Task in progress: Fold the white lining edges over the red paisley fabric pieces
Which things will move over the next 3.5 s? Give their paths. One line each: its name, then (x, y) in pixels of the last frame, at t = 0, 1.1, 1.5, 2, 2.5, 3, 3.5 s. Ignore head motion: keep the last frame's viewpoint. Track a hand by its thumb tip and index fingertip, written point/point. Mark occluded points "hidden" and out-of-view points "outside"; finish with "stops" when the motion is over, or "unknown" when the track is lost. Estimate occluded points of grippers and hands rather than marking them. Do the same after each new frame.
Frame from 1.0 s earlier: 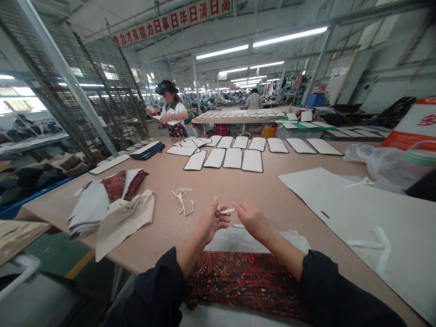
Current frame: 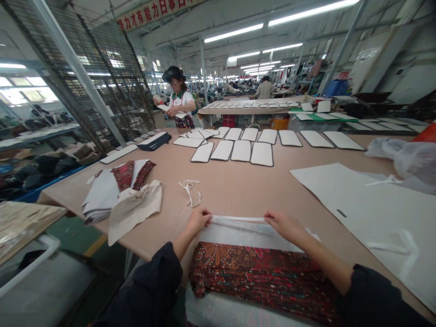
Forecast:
white tape strip: (240, 219) (241, 223) (246, 223) (250, 223) (259, 224) (264, 223) (264, 223)
left hand: (212, 216)/(212, 216) (211, 220)/(214, 220) (219, 227)/(223, 221) (223, 229)/(231, 223) (255, 233)/(255, 232) (255, 232)/(261, 225) (256, 232)/(265, 226)
right hand: (267, 218)/(265, 220) (267, 225)/(265, 229) (267, 224)/(266, 227) (268, 224)/(266, 227) (270, 225)/(268, 226) (300, 228)/(295, 228) (303, 229)/(299, 228)

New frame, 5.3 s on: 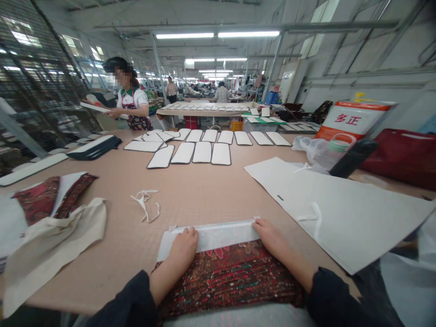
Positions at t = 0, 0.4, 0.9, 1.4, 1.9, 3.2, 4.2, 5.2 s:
white tape strip: (219, 225) (216, 228) (220, 224) (217, 224) (224, 221) (224, 220) (221, 220) (211, 224)
red paisley fabric piece with white lining: (221, 238) (221, 238) (221, 238) (221, 238) (226, 233) (226, 229) (223, 230) (238, 234)
left hand: (192, 239)/(198, 234) (179, 245)/(185, 238) (177, 241)/(187, 232) (176, 239)/(185, 232) (221, 225)/(223, 221) (258, 221)/(258, 219) (257, 223)/(259, 220) (237, 226)/(237, 228)

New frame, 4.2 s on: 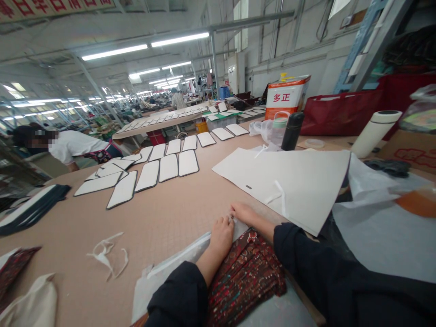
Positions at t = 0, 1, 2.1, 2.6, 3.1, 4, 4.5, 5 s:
white tape strip: (198, 242) (185, 253) hidden hidden hidden hidden hidden hidden
red paisley fabric piece with white lining: (202, 252) (217, 249) (209, 254) (215, 250) (216, 249) (209, 252) (210, 251) (205, 258)
left hand: (232, 228)/(234, 224) (213, 242)/(215, 243) (204, 244)/(204, 243) (213, 238)/(216, 239) (213, 240)/(214, 243) (192, 255)/(195, 258) (192, 255)/(196, 255) (179, 261)/(183, 259)

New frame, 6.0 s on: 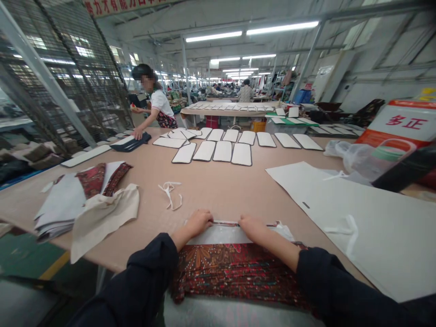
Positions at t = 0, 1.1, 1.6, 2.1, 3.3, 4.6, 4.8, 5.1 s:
red paisley fabric piece with white lining: (226, 235) (236, 234) (236, 233) (234, 233) (239, 232) (219, 237) stops
left hand: (212, 224)/(212, 224) (196, 225)/(198, 225) (194, 229)/(195, 229) (193, 229)/(194, 230) (190, 227)/(195, 221) (192, 226)/(192, 228) (192, 228)/(193, 226) (191, 227)/(194, 225)
right hand: (245, 226)/(241, 230) (207, 223)/(204, 226) (200, 230)/(199, 230) (198, 228)/(197, 231) (208, 224)/(207, 225) (196, 218)/(194, 221) (195, 218)/(193, 220) (196, 217)/(193, 216)

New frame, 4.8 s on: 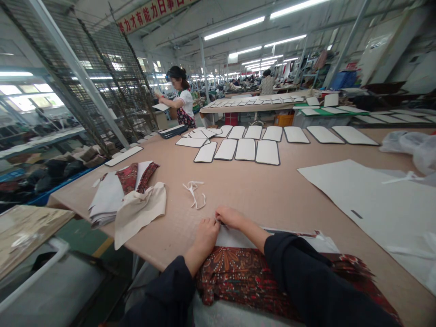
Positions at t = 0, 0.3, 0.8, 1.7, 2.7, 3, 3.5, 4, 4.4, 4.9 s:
red paisley fabric piece with white lining: (245, 240) (245, 240) (245, 239) (254, 241) (289, 238) (292, 236) (291, 236) (280, 260) (266, 260) (255, 260)
left hand: (217, 227)/(218, 226) (217, 227)/(219, 225) (218, 227)/(220, 225) (230, 224)/(232, 226) (299, 233)/(297, 233) (299, 228)/(295, 232) (292, 231)/(287, 230) (235, 257)/(235, 258) (237, 279)/(242, 276) (254, 233)/(255, 233)
right hand: (219, 218)/(217, 220) (220, 217)/(217, 215) (220, 218)/(219, 218) (242, 223)/(240, 223) (303, 232)/(304, 233) (325, 232)/(324, 235) (326, 232)/(326, 237) unknown

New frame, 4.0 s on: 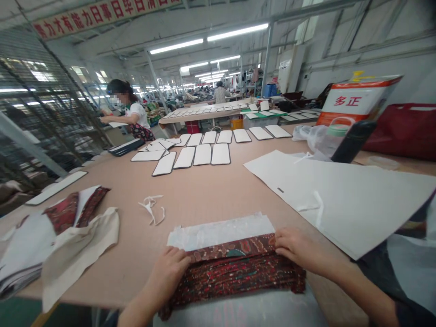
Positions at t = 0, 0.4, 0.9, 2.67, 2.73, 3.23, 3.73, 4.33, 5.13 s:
red paisley fabric piece with white lining: (230, 250) (219, 255) (212, 258) stops
white tape strip: hidden hidden hidden hidden hidden (170, 219) (203, 212) (207, 214) (211, 229)
tangled bunch of white tape strips: (151, 207) (151, 207) (151, 207) (151, 207) (151, 207) (152, 215) (149, 228) (143, 229) (143, 229)
left hand: (188, 263)/(189, 264) (189, 284)/(195, 279) (207, 234)/(209, 233) (183, 248)/(185, 245) (176, 237)/(177, 235) (173, 225)/(176, 224) (145, 223)/(150, 222) (189, 224)/(192, 223) (177, 236)/(179, 237)

